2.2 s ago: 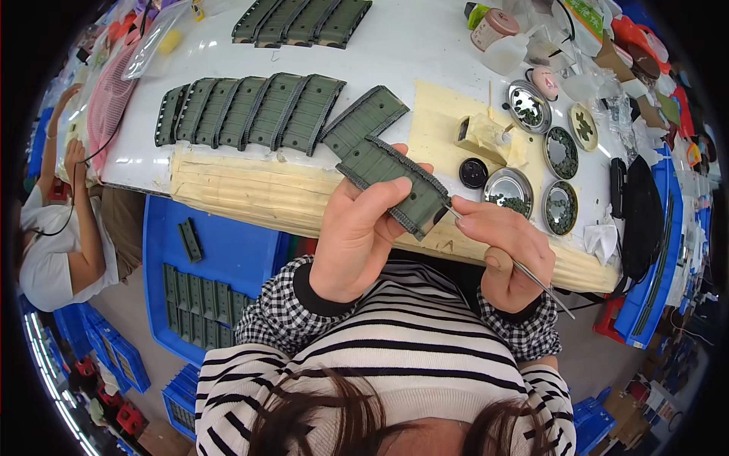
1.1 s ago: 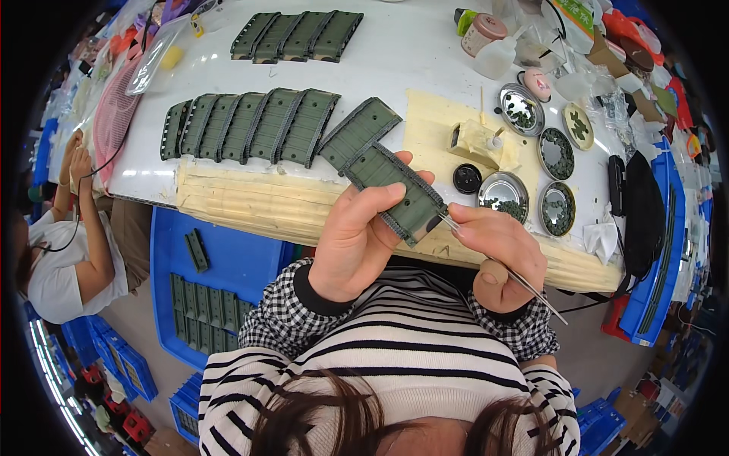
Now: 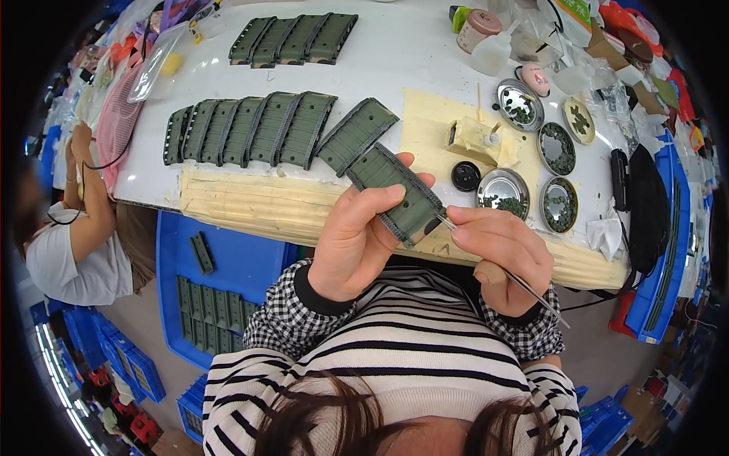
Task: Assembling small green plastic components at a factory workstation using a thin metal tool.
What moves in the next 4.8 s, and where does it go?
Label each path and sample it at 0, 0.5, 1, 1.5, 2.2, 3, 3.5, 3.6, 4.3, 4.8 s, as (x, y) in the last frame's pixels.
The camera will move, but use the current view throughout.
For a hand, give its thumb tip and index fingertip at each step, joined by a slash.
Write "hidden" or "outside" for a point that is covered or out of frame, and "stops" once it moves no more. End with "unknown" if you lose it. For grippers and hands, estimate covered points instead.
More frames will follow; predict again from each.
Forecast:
green camouflage plastic panel: (396, 194) (396, 196) (397, 197) (397, 195) (380, 150) (393, 188) (419, 208) (419, 209) (452, 240) (443, 231)
metal tweezers: (505, 271) (505, 271) (502, 275) (499, 278) (545, 246) (543, 217) (545, 214) (544, 213) (538, 231) (489, 300)
left hand: (393, 186)/(403, 158) (390, 186)/(403, 157) (390, 188)/(403, 159) (390, 187)/(405, 157) (326, 135)/(398, 134) (405, 197)/(399, 147) (417, 198)/(433, 192) (415, 195)/(430, 199) (446, 204)/(459, 234) (430, 190)/(443, 224)
right hand: (457, 272)/(456, 231) (460, 261)/(456, 232) (457, 268)/(454, 238) (451, 279)/(452, 239) (541, 241)/(508, 207) (517, 203)/(513, 199) (518, 197)/(515, 194) (516, 197)/(514, 194) (509, 225)/(485, 217) (449, 278)/(455, 243)

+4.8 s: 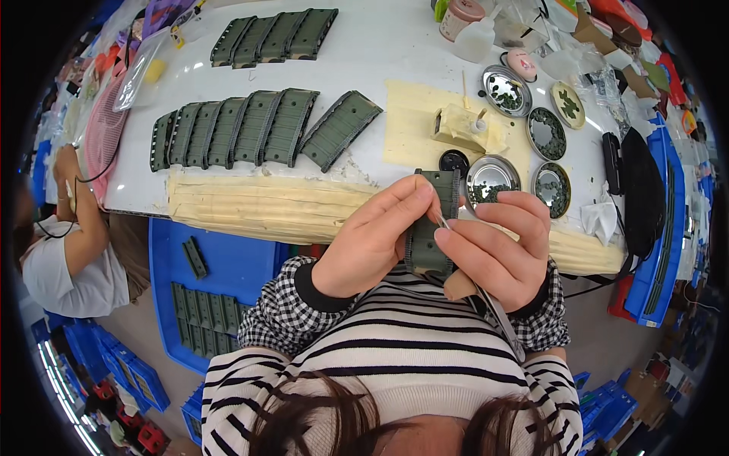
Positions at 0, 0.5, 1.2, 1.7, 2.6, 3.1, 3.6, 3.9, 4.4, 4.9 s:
green camouflage plastic panel: (433, 222) (432, 222) (427, 218) (392, 172) (399, 162) (400, 162) (400, 162) (398, 162) (400, 165) (406, 178)
metal tweezers: (483, 291) (481, 291) (533, 248) (509, 184) (501, 252) (502, 250) (493, 259) (490, 260) (511, 251) (533, 250)
left hand: (418, 181)/(432, 214) (423, 185)/(433, 216) (418, 196)/(448, 180) (391, 187)/(369, 116) (388, 172)/(373, 120) unknown
right hand: (441, 270)/(445, 234) (450, 260)/(443, 235) (490, 234)/(482, 206) (478, 167)/(467, 164) (459, 237)/(448, 215) (462, 235)/(450, 211) (447, 245)/(441, 215) (445, 246)/(441, 214) (519, 264)/(468, 207) (519, 257)/(502, 215)

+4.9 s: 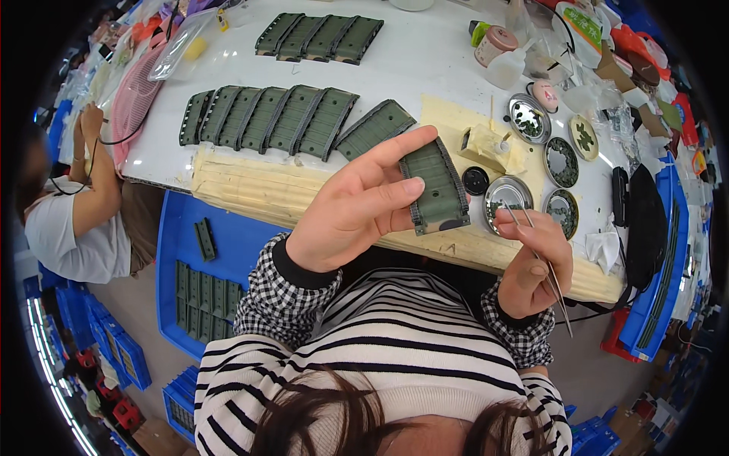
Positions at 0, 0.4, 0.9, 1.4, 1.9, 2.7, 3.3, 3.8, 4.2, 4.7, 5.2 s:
green camouflage plastic panel: (434, 185) (438, 189) (442, 178) (441, 177) (440, 175) (437, 172) (439, 195) (441, 220) (449, 213) (446, 212) (428, 217)
metal tweezers: (542, 260) (538, 253) (491, 295) (485, 290) (486, 286) (502, 261) (514, 243) (493, 232) (494, 237) (493, 235) (554, 177)
right hand: (529, 265)/(517, 227) (521, 263)/(511, 218) (446, 289)/(461, 250) (443, 284)/(456, 245) (444, 276)/(455, 241) unknown

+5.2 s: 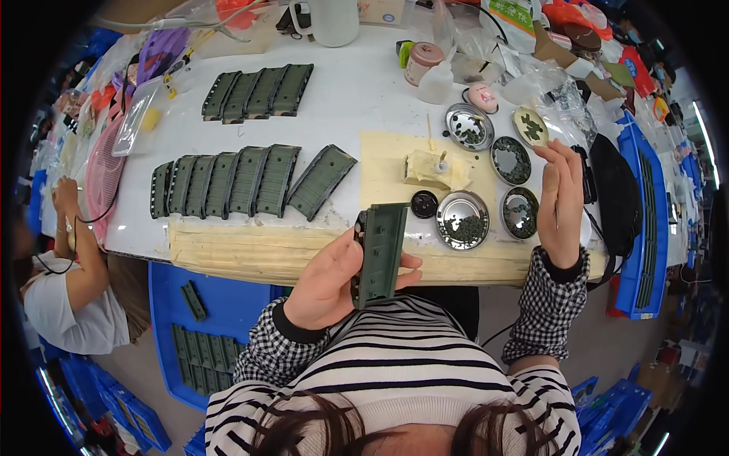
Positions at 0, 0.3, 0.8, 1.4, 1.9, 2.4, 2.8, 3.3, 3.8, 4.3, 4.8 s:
green camouflage plastic panel: (379, 253) (370, 267) (372, 246) (380, 250) (388, 258) (387, 259) (388, 261) (389, 261) (387, 252) (391, 259) (388, 258)
metal tweezers: (503, 178) (521, 152) (527, 151) (487, 245) (483, 250) (452, 283) (435, 289) (441, 289) (455, 280) (532, 250) (532, 215)
left hand: (354, 240)/(397, 221) (382, 290)/(390, 236) (384, 257)/(372, 213) (386, 266)/(379, 222) (391, 280)/(384, 237) (392, 279)/(384, 239) (393, 279)/(385, 239) (394, 276)/(385, 238) (394, 275)/(382, 231) (392, 276)/(387, 233) (394, 268)/(391, 222)
right hand: (549, 163)/(544, 150) (517, 153)/(516, 145) (522, 150)/(527, 142) (440, 235)/(433, 217) (426, 241)/(426, 224) (425, 239)/(421, 225) (426, 241)/(422, 222) (428, 239)/(420, 222) (413, 253)/(411, 222) (497, 219)/(502, 204) (533, 217)/(526, 207)

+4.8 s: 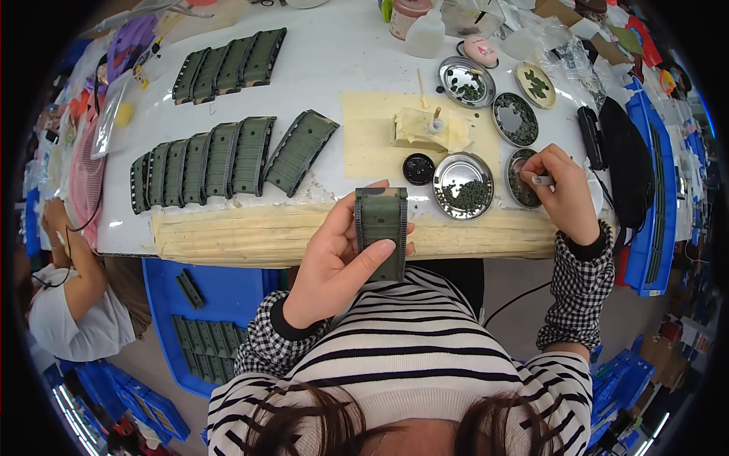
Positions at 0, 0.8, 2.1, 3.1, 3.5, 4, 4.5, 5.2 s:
green camouflage plastic panel: (380, 233) (386, 235) (380, 242) (375, 229) (378, 245) (383, 250) (373, 232) (371, 234)
metal tweezers: (540, 180) (444, 295) (438, 272) (473, 144) (520, 229) (509, 221) (506, 165) (491, 216)
thin glue applicator needle: (436, 115) (436, 115) (436, 115) (440, 111) (445, 185) (434, 183) (456, 119) (421, 185)
left hand: (387, 244)/(383, 191) (384, 233)/(395, 233) (384, 255)/(380, 187) (361, 208)/(384, 183) (358, 208)/(409, 188) (362, 214)/(409, 195) (338, 201)/(382, 172) (390, 243)/(394, 184)
right hand: (541, 182)/(533, 171) (415, 252)/(395, 226) (408, 223)/(396, 199) (443, 119)/(448, 106) (460, 179)/(459, 161) (458, 172)/(445, 167) (468, 119)/(472, 114) (433, 174)/(432, 165)

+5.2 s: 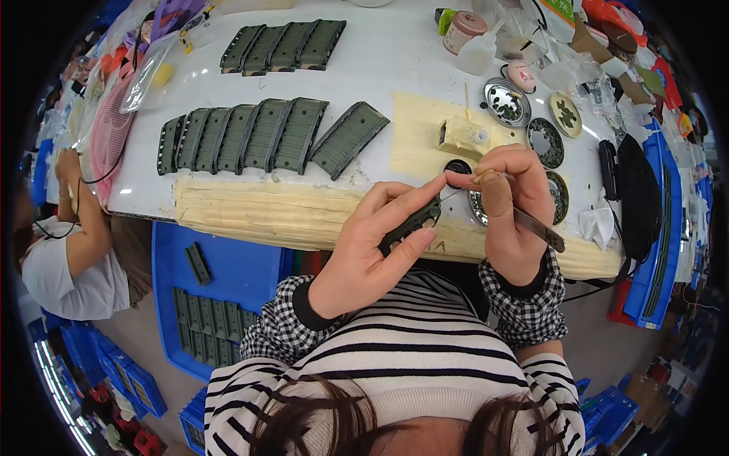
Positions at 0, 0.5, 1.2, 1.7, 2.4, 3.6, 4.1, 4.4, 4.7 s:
green camouflage plastic panel: (412, 226) (411, 223) (393, 229) (397, 235) (399, 238) (278, 168) (167, 132) (167, 128) (162, 135)
metal tweezers: (526, 221) (537, 213) (541, 230) (507, 249) (511, 254) (513, 224) (490, 230) stops
thin glue applicator needle: (469, 185) (483, 171) (482, 127) stops
left hand: (428, 236)/(439, 182) (424, 234)/(434, 180) (380, 198)/(420, 188) (386, 201)/(424, 194) (390, 205)/(425, 197) (315, 166)/(260, 129) (177, 130)/(155, 127) (173, 128)/(157, 120) (166, 131)/(154, 125)
right hand: (481, 177)/(479, 169) (496, 163)/(494, 156) (523, 213)/(513, 177) (469, 255)/(473, 214) (469, 252)/(472, 222) (485, 225)/(479, 214) (462, 233)/(457, 224) (457, 230)/(452, 219) (455, 231)/(449, 220)

